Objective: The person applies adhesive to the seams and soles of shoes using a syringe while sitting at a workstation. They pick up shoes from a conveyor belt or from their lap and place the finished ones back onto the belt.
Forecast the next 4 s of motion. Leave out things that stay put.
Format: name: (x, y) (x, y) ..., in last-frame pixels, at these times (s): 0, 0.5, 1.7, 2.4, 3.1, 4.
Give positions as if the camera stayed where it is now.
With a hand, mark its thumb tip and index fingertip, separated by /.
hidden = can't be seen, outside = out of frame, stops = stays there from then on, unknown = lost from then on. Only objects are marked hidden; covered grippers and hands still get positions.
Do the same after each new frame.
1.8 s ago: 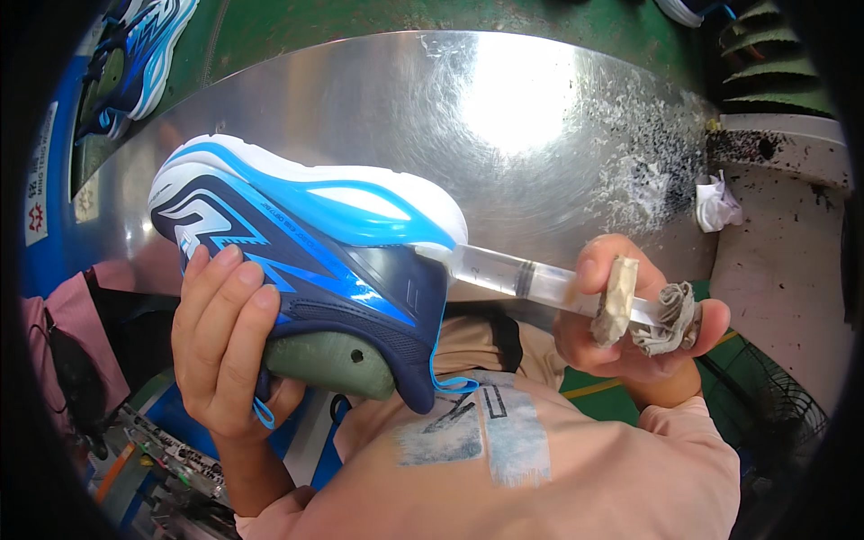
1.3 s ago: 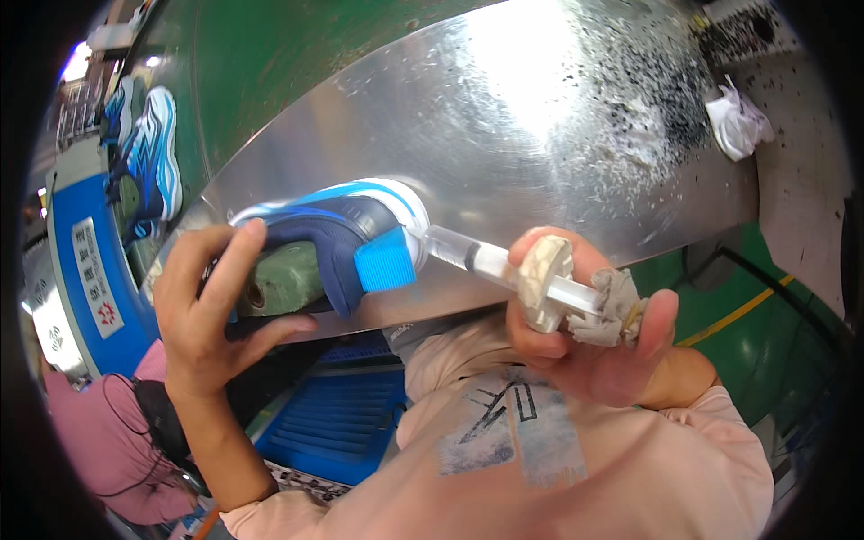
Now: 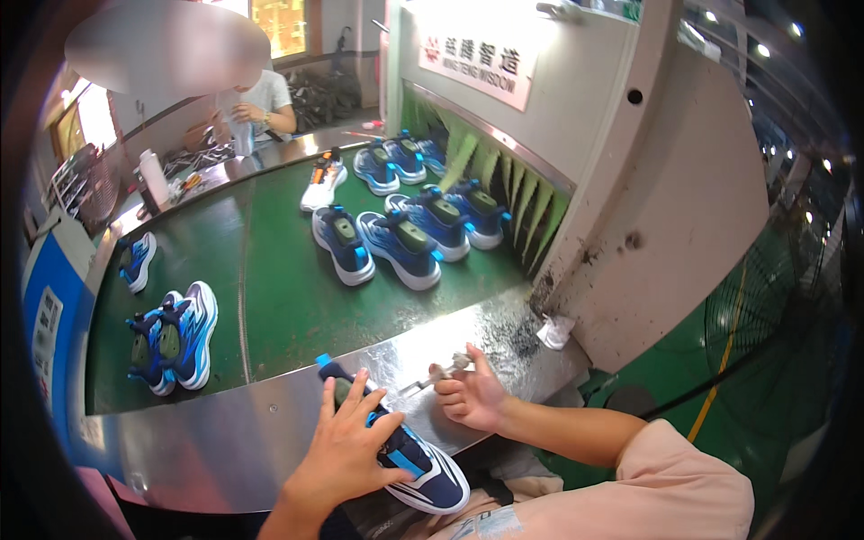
clear syringe with taped grip: (435, 377) (305, 424) (486, 400) (462, 403) (525, 346) (527, 364)
blue and white sneaker: (398, 443) (351, 475) (352, 469) (341, 410) (327, 252) (331, 276)
blue and white sneaker: (190, 335) (190, 335) (190, 335) (190, 335) (190, 335) (269, 407)
left hand: (404, 467)/(400, 416) (341, 500)/(338, 499) (353, 476)/(321, 453) (336, 410)/(313, 371) (331, 236)/(304, 222) (308, 450)/(270, 442)
right hand: (465, 346)/(430, 368) (293, 349)/(311, 427) (562, 348)/(483, 399) (519, 436)/(458, 405) (524, 389)/(523, 352) (529, 382)/(524, 358)

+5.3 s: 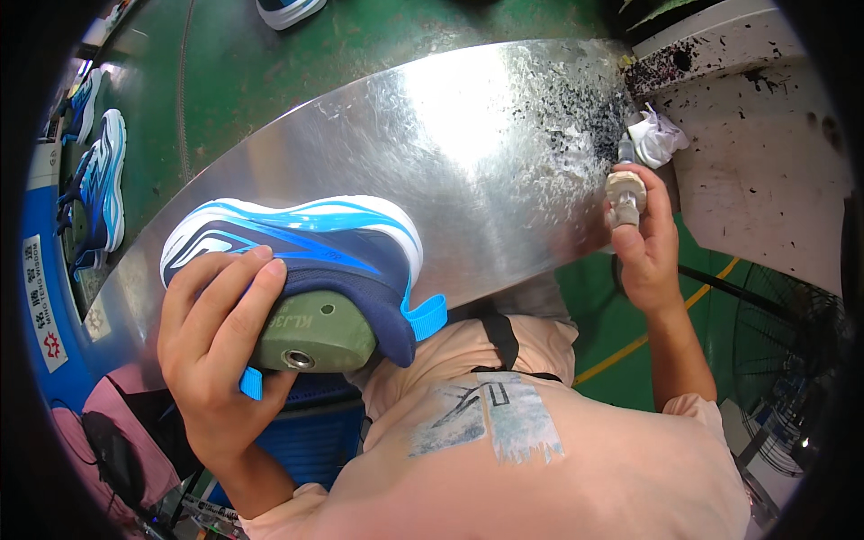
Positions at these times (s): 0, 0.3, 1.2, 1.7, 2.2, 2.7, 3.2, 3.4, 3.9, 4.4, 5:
clear syringe with taped grip: (625, 182) (628, 191) (237, 216) (128, 311) (140, 341) (440, 337) (523, 270) (526, 262) (579, 236) (535, 301) (189, 387)
blue and white sneaker: (297, 277) (297, 286) (276, 313) (300, 295) (289, 299) (290, 314) (306, 311) (315, 283) (420, 252) (380, 295) (282, 362)
left hand: (277, 356)/(273, 265) (278, 364)/(273, 293) (316, 381)/(316, 370) (339, 400)/(330, 385) (337, 400)/(334, 389) (312, 382)/(309, 369) (305, 379)/(284, 344) (301, 355)/(269, 287) (394, 268)/(335, 140) (364, 228)/(300, 168) (310, 408)/(301, 424)

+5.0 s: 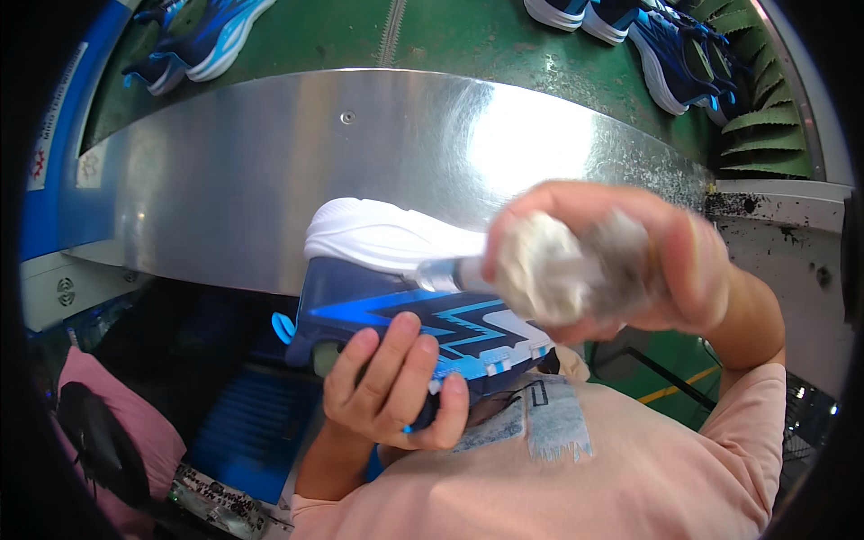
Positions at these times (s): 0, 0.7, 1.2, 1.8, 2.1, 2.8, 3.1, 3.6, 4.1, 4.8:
clear syringe with taped grip: (506, 273) (695, 319) (707, 295) (692, 283) (722, 239) (690, 252) (689, 249) (692, 253) (684, 272) (567, 98)
blue and white sneaker: (405, 304) (466, 299) (513, 245) (511, 171) outside outside stops
blue and white sneaker: (216, 38) (216, 38) (216, 38) (216, 38) (216, 38) outside (244, 1) (405, 141) (472, 159) (427, 253)
left hand: (442, 364)/(457, 376) (454, 353)/(447, 363) (492, 300)/(511, 239) (524, 172)/(498, 79) outside (199, 10)/(169, 21) (204, 9)/(183, 6) (365, 272)/(285, 209) (468, 223)/(538, 140) (483, 350)/(500, 331)
right hand: (697, 240)/(500, 249) (793, 334)/(686, 315) (764, 332)/(680, 292) (730, 353)/(669, 271) (726, 298)/(713, 232) (655, 299)/(687, 255) (662, 288)/(683, 245) (672, 277)/(691, 235) (672, 300)/(683, 256) unknown

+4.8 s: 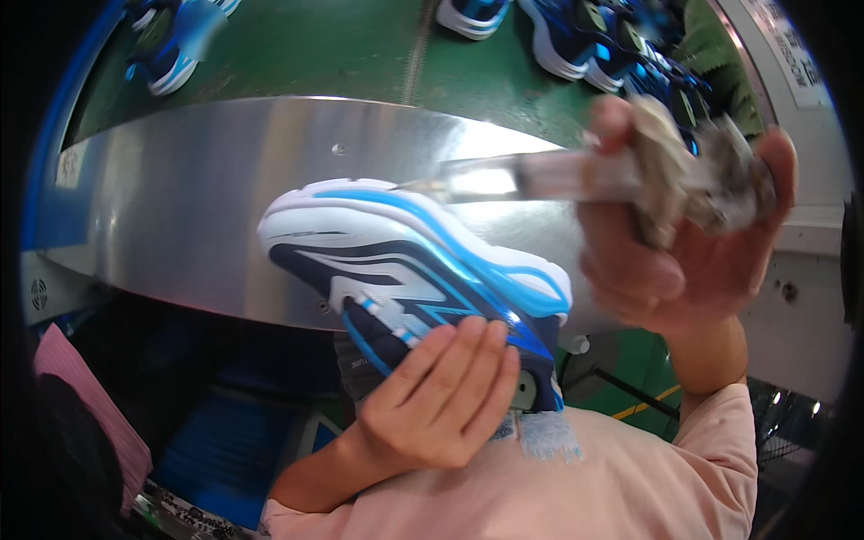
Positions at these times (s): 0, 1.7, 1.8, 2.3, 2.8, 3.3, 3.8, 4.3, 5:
clear syringe with taped grip: (587, 175) (613, 319) (627, 329) (632, 305) (635, 305) (665, 304) (636, 309) (489, 291) (647, 346)
blue and white sneaker: (419, 283) (432, 279) (441, 283) (480, 287) (519, 266) (574, 279) (557, 296) (415, 341) (418, 359)
left hand: (482, 374)/(497, 357) (487, 367)/(497, 348) (485, 367)/(500, 338) (497, 366)/(521, 296) (524, 305)/(562, 233) (599, 252)/(598, 191) (601, 262)/(597, 207) (437, 409)/(455, 409) (429, 421)/(432, 430)
right hand: (785, 127)/(594, 122) (740, 331)/(586, 309) (750, 337)/(606, 316) (721, 304)/(637, 294) (696, 313)/(607, 298) (703, 336)/(631, 290) (681, 320)/(638, 296) (571, 206)/(501, 301) (750, 344)/(635, 340)

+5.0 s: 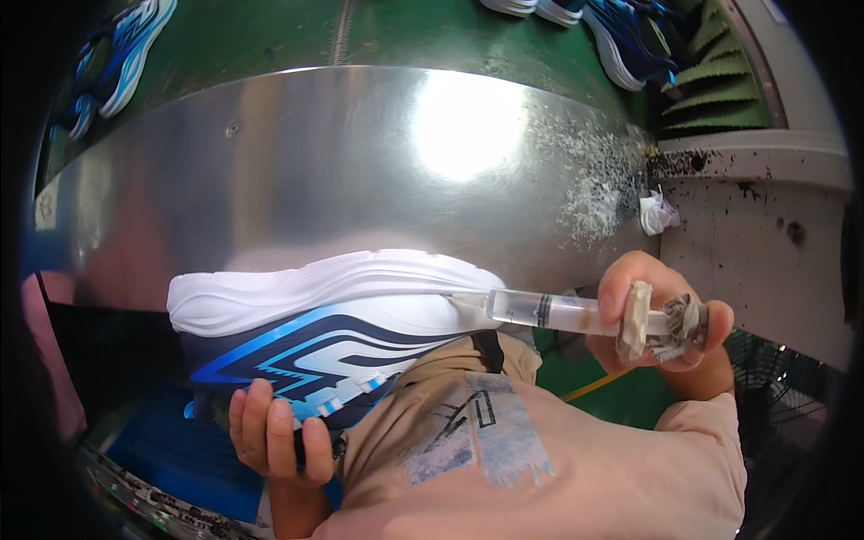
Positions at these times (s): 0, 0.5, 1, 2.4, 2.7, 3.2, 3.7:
clear syringe with taped grip: (587, 315) (601, 287) (567, 253) (621, 218) (627, 219) (624, 238) (647, 213)
blue and white sneaker: (324, 337) (328, 290) (318, 206) outside stops
blue and white sneaker: (132, 54) (132, 54) (132, 54) (139, 33) (146, 129) (300, 130) (370, 204)
left hand: (323, 406)/(313, 417) (325, 357)/(281, 338) (279, 239)/(264, 129) (142, 35)/(108, 53) (155, 205)/(119, 199) (250, 224)/(255, 72) (337, 274)/(396, 202)
right hand: (755, 312)/(575, 304) (719, 314)/(578, 285) (651, 350)/(552, 259) (591, 259)/(613, 211) (610, 243)/(617, 198) (624, 259)/(620, 217) (654, 243)/(640, 196)

